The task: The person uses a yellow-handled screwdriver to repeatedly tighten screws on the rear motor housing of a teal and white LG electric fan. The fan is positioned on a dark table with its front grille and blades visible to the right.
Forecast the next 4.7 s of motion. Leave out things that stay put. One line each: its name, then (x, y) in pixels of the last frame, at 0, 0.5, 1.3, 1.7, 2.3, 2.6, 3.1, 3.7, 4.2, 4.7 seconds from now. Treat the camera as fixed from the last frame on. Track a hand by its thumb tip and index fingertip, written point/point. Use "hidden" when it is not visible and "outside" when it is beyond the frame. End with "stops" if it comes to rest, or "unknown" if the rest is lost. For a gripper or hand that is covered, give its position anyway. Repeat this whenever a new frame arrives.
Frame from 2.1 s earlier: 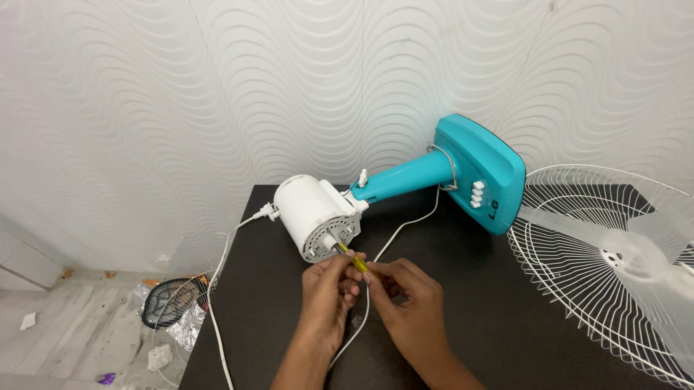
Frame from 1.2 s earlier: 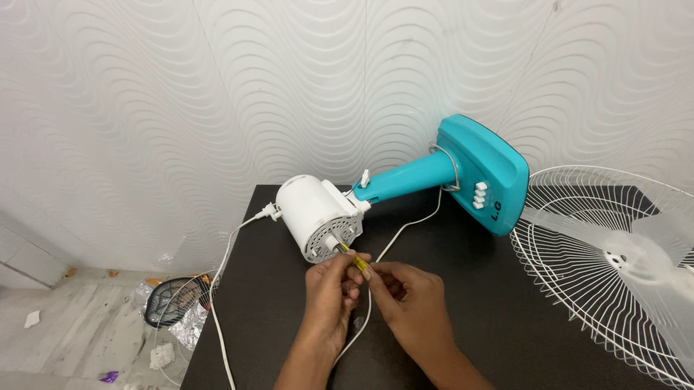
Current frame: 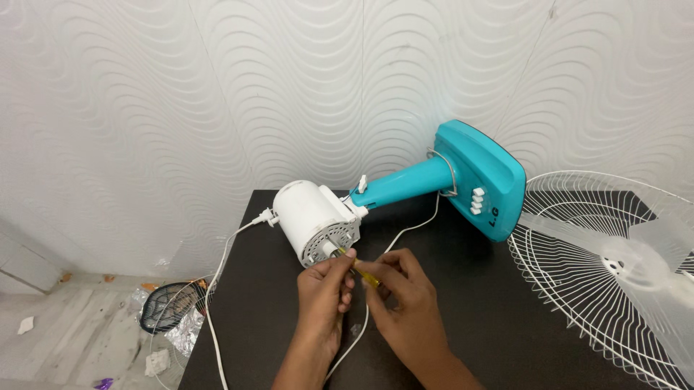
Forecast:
right hand: (367, 285)/(360, 261) (361, 288)/(366, 259) (367, 286)/(371, 274) (368, 286)/(371, 270) (370, 278)/(372, 263) (363, 285)/(368, 261) (363, 287)/(373, 252) (367, 283)/(365, 267) (367, 284)/(363, 264) (362, 290)/(369, 257)

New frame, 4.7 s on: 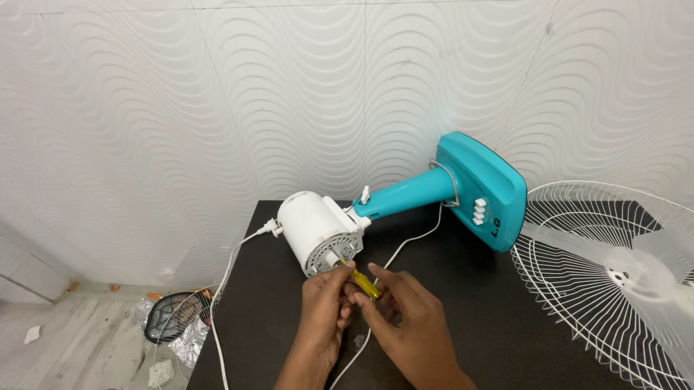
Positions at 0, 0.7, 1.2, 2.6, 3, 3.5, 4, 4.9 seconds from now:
yellow-handled screwdriver: (355, 274) (356, 270) (356, 269) (361, 270) (361, 245) (349, 235) (335, 222) (332, 222)
left hand: (350, 263)/(353, 285) (351, 261)/(355, 280) (354, 262)/(357, 284) (348, 264)/(352, 280) (340, 286)/(316, 236) (344, 288)/(316, 235) stops
right hand: (364, 302)/(371, 269) (368, 295)/(370, 272) (372, 293)/(369, 274) (370, 282)/(371, 262) (365, 247)/(368, 243) (349, 235)/(352, 217) (332, 215)/(325, 192) (327, 220)/(328, 199)

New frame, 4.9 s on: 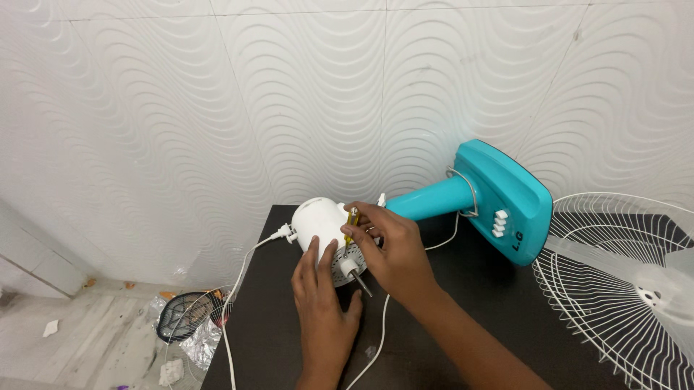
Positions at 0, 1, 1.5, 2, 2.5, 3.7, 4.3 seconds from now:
yellow-handled screwdriver: (350, 230) (355, 230) (347, 232) (380, 266) (366, 290) (365, 297) (371, 292)
left hand: (360, 297)/(332, 244) (360, 299)/(332, 242) (360, 297)/(333, 243) (357, 298)/(330, 244) (375, 287)/(377, 304) (362, 280)/(366, 302) (365, 283)/(367, 302)
right hand: (345, 228)/(347, 207) (350, 222)/(354, 208) (338, 224)/(342, 205) (384, 257)/(396, 259) (384, 296)/(382, 294) (378, 315)/(371, 297) (375, 317)/(375, 299)

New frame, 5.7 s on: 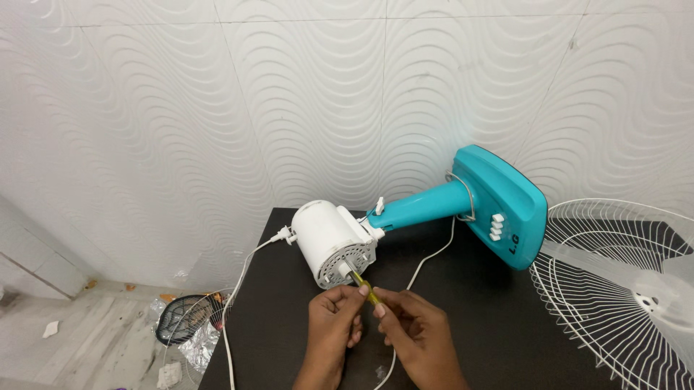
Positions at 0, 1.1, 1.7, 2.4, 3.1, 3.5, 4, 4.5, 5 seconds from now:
right hand: (378, 313)/(373, 293) (379, 314)/(380, 305) (374, 323)/(376, 308) (375, 325)/(372, 309) (380, 308)/(380, 297) (380, 318)/(370, 310) (384, 317)/(377, 300) (375, 315)/(376, 295) (370, 323)/(375, 288)

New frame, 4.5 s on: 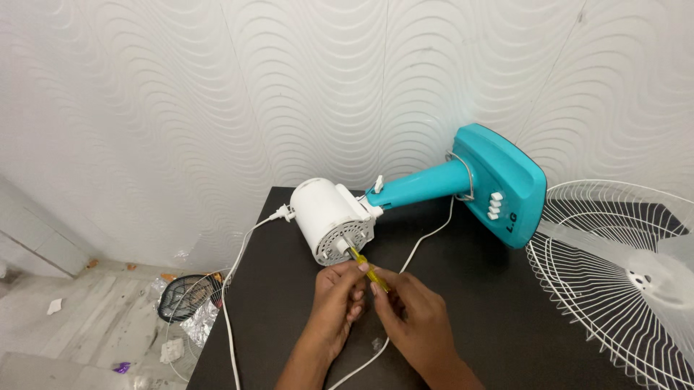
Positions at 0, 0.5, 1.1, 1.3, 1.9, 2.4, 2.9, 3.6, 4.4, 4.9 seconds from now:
yellow-handled screwdriver: (365, 266) (365, 270) (363, 271) (367, 269) (374, 216) (367, 217) (351, 205) (353, 204) (361, 203) (381, 258)
left hand: (365, 264)/(371, 276) (363, 260)/(370, 276) (363, 258)/(373, 275) (363, 259)/(375, 278) (339, 275)/(320, 220) (342, 272)/(324, 220) (341, 273)/(325, 220) (342, 274)/(325, 221) (341, 275)/(328, 222) (329, 269)/(328, 226)
right hand: (374, 290)/(375, 270) (369, 297)/(375, 264) (369, 302)/(374, 272) (370, 285)/(373, 267) (376, 214)/(373, 209) (362, 215)/(361, 213) (339, 197)/(356, 202) (343, 199)/(358, 205) (358, 187)/(361, 195) (382, 253)/(387, 257)

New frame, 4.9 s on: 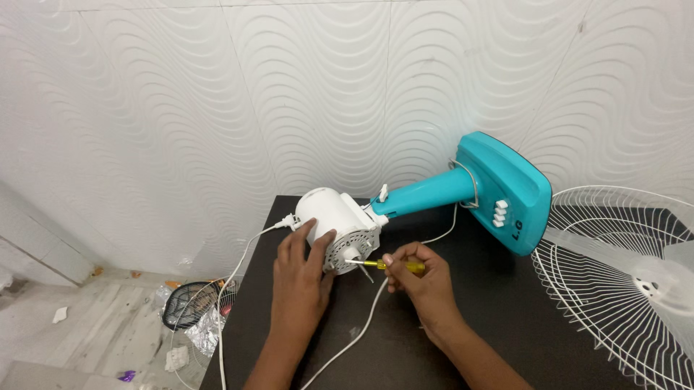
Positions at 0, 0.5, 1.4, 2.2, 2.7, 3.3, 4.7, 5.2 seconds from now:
yellow-handled screwdriver: (384, 264) (380, 267) (379, 270) (374, 270) (376, 271) (375, 265) (371, 261) (370, 260)
right hand: (385, 259)/(390, 263) (382, 273)/(376, 262) (373, 274)/(367, 261) (367, 276)/(367, 256) (366, 272)/(367, 258) (364, 268)/(370, 262) (367, 270)/(371, 256) (362, 273)/(373, 257)

